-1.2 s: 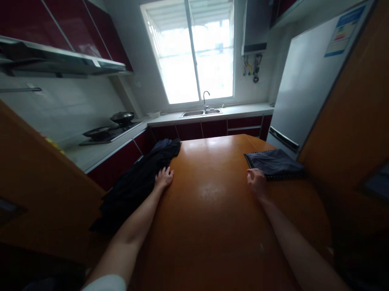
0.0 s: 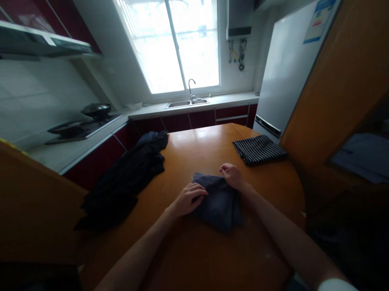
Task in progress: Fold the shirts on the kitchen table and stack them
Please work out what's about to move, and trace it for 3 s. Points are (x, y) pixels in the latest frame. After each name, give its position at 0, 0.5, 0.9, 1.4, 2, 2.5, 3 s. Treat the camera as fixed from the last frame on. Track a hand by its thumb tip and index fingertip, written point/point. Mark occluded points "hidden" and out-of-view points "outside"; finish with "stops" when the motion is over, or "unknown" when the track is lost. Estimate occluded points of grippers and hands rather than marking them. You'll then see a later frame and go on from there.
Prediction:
gray shirt with white piping: (218, 200) (217, 198) (197, 187) (202, 182) (206, 179) (205, 179) (210, 184)
left hand: (204, 198)/(210, 195) (200, 186)/(206, 186) (150, 178)/(147, 169) (180, 183)/(186, 185) (187, 183)/(189, 175) (184, 181)/(187, 178) (162, 176)/(166, 172)
right hand: (219, 171)/(218, 174) (222, 166)/(224, 175) (226, 173)/(226, 175) (216, 186)/(215, 188) (223, 170)/(221, 167) (219, 178)/(219, 171) (190, 241)/(188, 240)

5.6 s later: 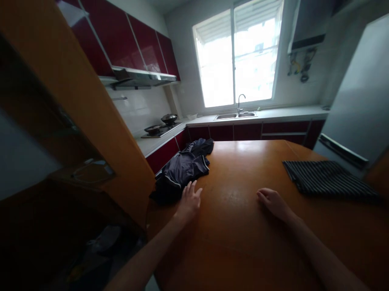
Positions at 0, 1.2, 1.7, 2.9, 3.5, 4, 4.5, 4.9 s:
black shirt with white stripes: (328, 178) (263, 204) (268, 202) (259, 191) (263, 199) (211, 116) (187, 163) (187, 163)
left hand: (197, 199)/(203, 191) (216, 172)/(217, 169) (258, 213)/(263, 210) (289, 231)/(290, 226) (253, 180)/(252, 182) (196, 74)/(204, 73) (167, 197)/(171, 190) (233, 201)/(238, 202)

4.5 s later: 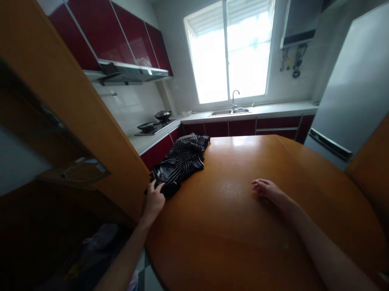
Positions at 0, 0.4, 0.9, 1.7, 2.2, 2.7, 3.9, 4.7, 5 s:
left hand: (163, 193)/(167, 186) (226, 194)/(232, 195) (223, 186)/(228, 185) (217, 178)/(217, 177) (218, 179)/(218, 177) (209, 175)/(210, 173) (198, 171)/(184, 167) (204, 173)/(192, 165) (208, 174)/(198, 164)
right hand: (253, 183)/(254, 185) (252, 184)/(253, 184) (255, 178)/(255, 176) (236, 173)/(237, 171) (238, 173)/(238, 171) (240, 175)/(240, 171) (246, 172)/(243, 171) stops

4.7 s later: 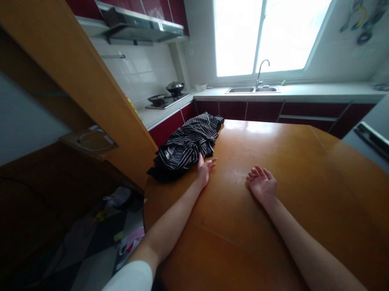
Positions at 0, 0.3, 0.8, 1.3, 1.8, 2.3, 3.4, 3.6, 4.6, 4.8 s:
black shirt with white stripes: (191, 141) (192, 141) (204, 149) (199, 145) (200, 146) (205, 153) (268, 173) (274, 179) (277, 191) (274, 195)
left hand: (212, 161)/(200, 149) (217, 163)/(206, 149) (236, 177)/(233, 163) (220, 172)/(217, 163) (228, 175)/(232, 166) (231, 177)/(239, 173) (241, 190)/(248, 182) (244, 195)/(251, 197) (198, 157)/(196, 148) (223, 169)/(227, 163)
right hand: (262, 169)/(259, 167) (262, 169)/(257, 167) (255, 165)/(241, 164) (248, 177)/(250, 167) (244, 179)/(249, 170) (239, 173)/(239, 164) (328, 195)/(323, 187) (339, 204)/(334, 196) (213, 196)/(208, 190) (249, 165)/(242, 162)

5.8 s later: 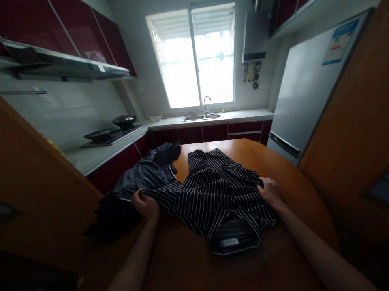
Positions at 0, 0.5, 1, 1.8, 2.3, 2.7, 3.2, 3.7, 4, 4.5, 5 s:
black shirt with white stripes: (218, 196) (223, 197) (222, 196) (222, 195) (225, 193) (222, 214) (222, 216) (224, 214) (223, 216) (226, 213) (228, 225)
left hand: (144, 194)/(145, 189) (197, 200)/(203, 198) (199, 204)/(205, 200) (196, 211)/(200, 202) (171, 211)/(177, 208) (160, 280)/(171, 258) (191, 201)/(190, 191) (201, 194)/(200, 185) (198, 230)/(204, 216) outside outside
right hand: (258, 184)/(258, 178) (278, 172)/(277, 174) (263, 173)/(262, 168) (269, 187)/(266, 186) (275, 221)/(275, 227) (290, 246)/(297, 256) (257, 193)/(253, 184) (274, 195)/(270, 193) (279, 203)/(275, 198) outside/(272, 285) outside

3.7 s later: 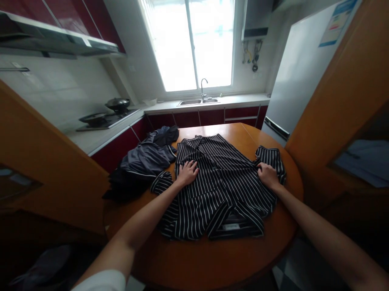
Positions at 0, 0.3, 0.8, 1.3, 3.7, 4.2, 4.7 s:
left hand: (198, 169)/(198, 163) (196, 192)/(201, 182) (205, 233)/(222, 229) (224, 256)/(227, 246) (208, 145)/(207, 141) stops
right hand: (260, 169)/(257, 168) (263, 174)/(260, 170) (259, 234)/(250, 223) (269, 230)/(265, 236) unknown

